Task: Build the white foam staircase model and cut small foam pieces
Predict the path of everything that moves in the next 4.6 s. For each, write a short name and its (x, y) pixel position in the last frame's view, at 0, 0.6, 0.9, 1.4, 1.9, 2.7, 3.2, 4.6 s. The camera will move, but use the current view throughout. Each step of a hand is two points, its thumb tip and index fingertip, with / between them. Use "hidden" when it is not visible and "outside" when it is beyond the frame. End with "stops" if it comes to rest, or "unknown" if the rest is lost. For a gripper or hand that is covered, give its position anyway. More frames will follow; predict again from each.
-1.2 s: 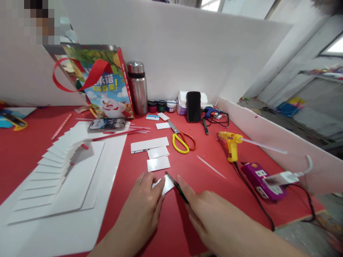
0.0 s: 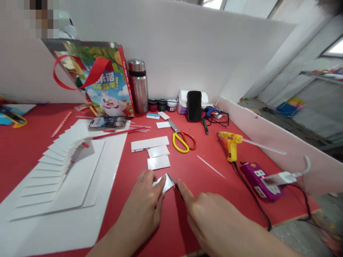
green and black utility knife: (177, 187) (182, 197) (184, 201) (196, 211) (198, 179) hidden hidden hidden
small stack of white foam pieces with black print on one side: (166, 183) (166, 183) (166, 183) (166, 183) (168, 190) (159, 150) (162, 154) (160, 164)
left hand: (161, 190)/(168, 183) (161, 190)/(168, 182) (161, 190)/(168, 180) (160, 191)/(167, 179) (161, 197)/(163, 170) (146, 150)/(142, 130) (147, 158)/(152, 154) (156, 166)/(161, 164)
right hand: (198, 216)/(182, 189) (209, 232)/(182, 198) (212, 238)/(184, 196) (214, 233)/(193, 199) (200, 182)/(199, 183) (169, 153)/(169, 155) (172, 156)/(169, 158) (166, 165)/(161, 165)

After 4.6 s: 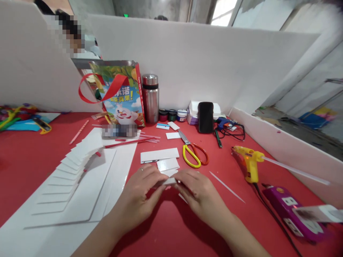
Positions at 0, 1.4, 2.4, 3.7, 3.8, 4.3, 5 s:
small stack of white foam pieces with black print on one side: (170, 181) (159, 177) (164, 177) (172, 188) (170, 186) (177, 199) (167, 218)
left hand: (165, 184)/(171, 182) (161, 172)/(161, 170) (161, 181)/(165, 175) (173, 185)/(167, 174) (171, 182)/(164, 171) (175, 197)/(170, 180) (171, 233)/(171, 214)
right hand: (177, 184)/(171, 183) (174, 183)/(173, 182) (174, 182)/(171, 185) (176, 174)/(183, 185) (175, 172)/(181, 185) (177, 196)/(186, 204) (169, 214)/(176, 219)

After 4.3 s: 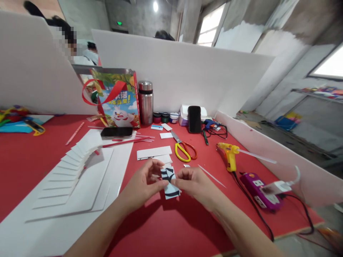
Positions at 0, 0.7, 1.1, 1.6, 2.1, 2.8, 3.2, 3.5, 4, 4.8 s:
green and black utility knife: (187, 166) (187, 166) (187, 166) (204, 186) (184, 201) (174, 196) (171, 193) (170, 194) (167, 191) (174, 205)
small stack of white foam pieces with black print on one side: (170, 183) (162, 202) (164, 201) stops
left hand: (168, 181)/(164, 169) (165, 213)/(165, 198) (165, 210)/(165, 201) (166, 211)/(166, 198) (164, 210)/(166, 196) (164, 209)/(167, 192) (163, 209)/(167, 192) (163, 209)/(167, 191) (163, 208)/(167, 190) (164, 208)/(166, 194)
right hand: (170, 180)/(177, 187) (163, 200)/(170, 203) (176, 188)/(186, 196) (205, 190)/(208, 189) (188, 212)/(183, 213) (185, 213)/(175, 194) (184, 217)/(173, 192) (183, 216)/(172, 194) (179, 213)/(171, 194) (192, 243)/(177, 204)

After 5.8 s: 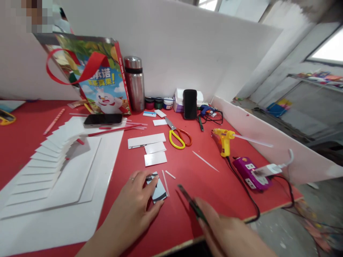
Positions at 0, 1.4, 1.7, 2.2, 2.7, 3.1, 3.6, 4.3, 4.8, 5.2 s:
small stack of white foam pieces with black print on one side: (158, 188) (163, 181) (159, 182) (155, 181) (155, 174) (156, 174) (160, 171) (157, 172) (160, 176) (166, 185)
left hand: (159, 197)/(160, 178) (154, 172)/(160, 149) (152, 171)/(157, 156) (148, 166)/(153, 159) (149, 163)/(151, 156) (152, 167)/(153, 159) (156, 171)/(156, 155) (150, 165)/(149, 159) (151, 170)/(149, 163) unknown

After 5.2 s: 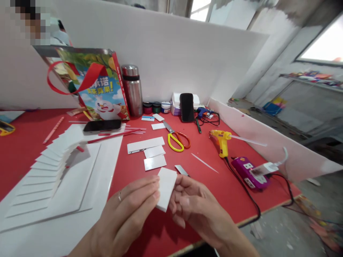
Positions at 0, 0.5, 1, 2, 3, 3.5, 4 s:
green and black utility knife: (182, 171) (182, 171) (182, 171) (182, 171) (196, 187) (190, 193) (167, 188)
small stack of white foam pieces with black print on one side: (166, 188) (174, 192) (162, 203) (152, 202) (152, 197) (154, 194) (154, 194)
right hand: (177, 194)/(169, 184) (179, 190)/(175, 190) (167, 198)/(160, 197) (152, 196)/(160, 199) (198, 189)/(201, 189) (186, 194)/(191, 199) (175, 194)/(169, 192)

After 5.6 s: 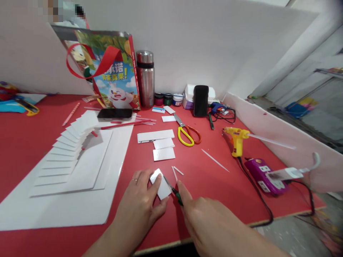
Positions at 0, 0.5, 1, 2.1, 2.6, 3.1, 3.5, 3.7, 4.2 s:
green and black utility knife: (177, 196) (188, 214) (199, 222) (170, 183) (186, 209) (209, 203) (212, 178) (213, 173) (213, 173)
small stack of white foam pieces with black print on one side: (162, 184) (162, 184) (163, 185) (162, 185) (162, 184) (161, 185) (159, 170) (155, 158) (158, 163)
left hand: (163, 191)/(163, 176) (162, 192)/(163, 177) (163, 192)/(163, 177) (162, 192)/(163, 177) (162, 191)/(163, 177) (161, 192)/(161, 167) (156, 179)/(152, 145) (154, 166)/(146, 138) (156, 172)/(152, 142)
right hand: (199, 223)/(178, 185) (214, 241)/(187, 201) (212, 235)/(193, 203) (186, 199)/(173, 172) (208, 234)/(185, 196) (215, 210)/(200, 203) (210, 172)/(213, 177) (178, 178)/(187, 175) (187, 175)/(183, 176)

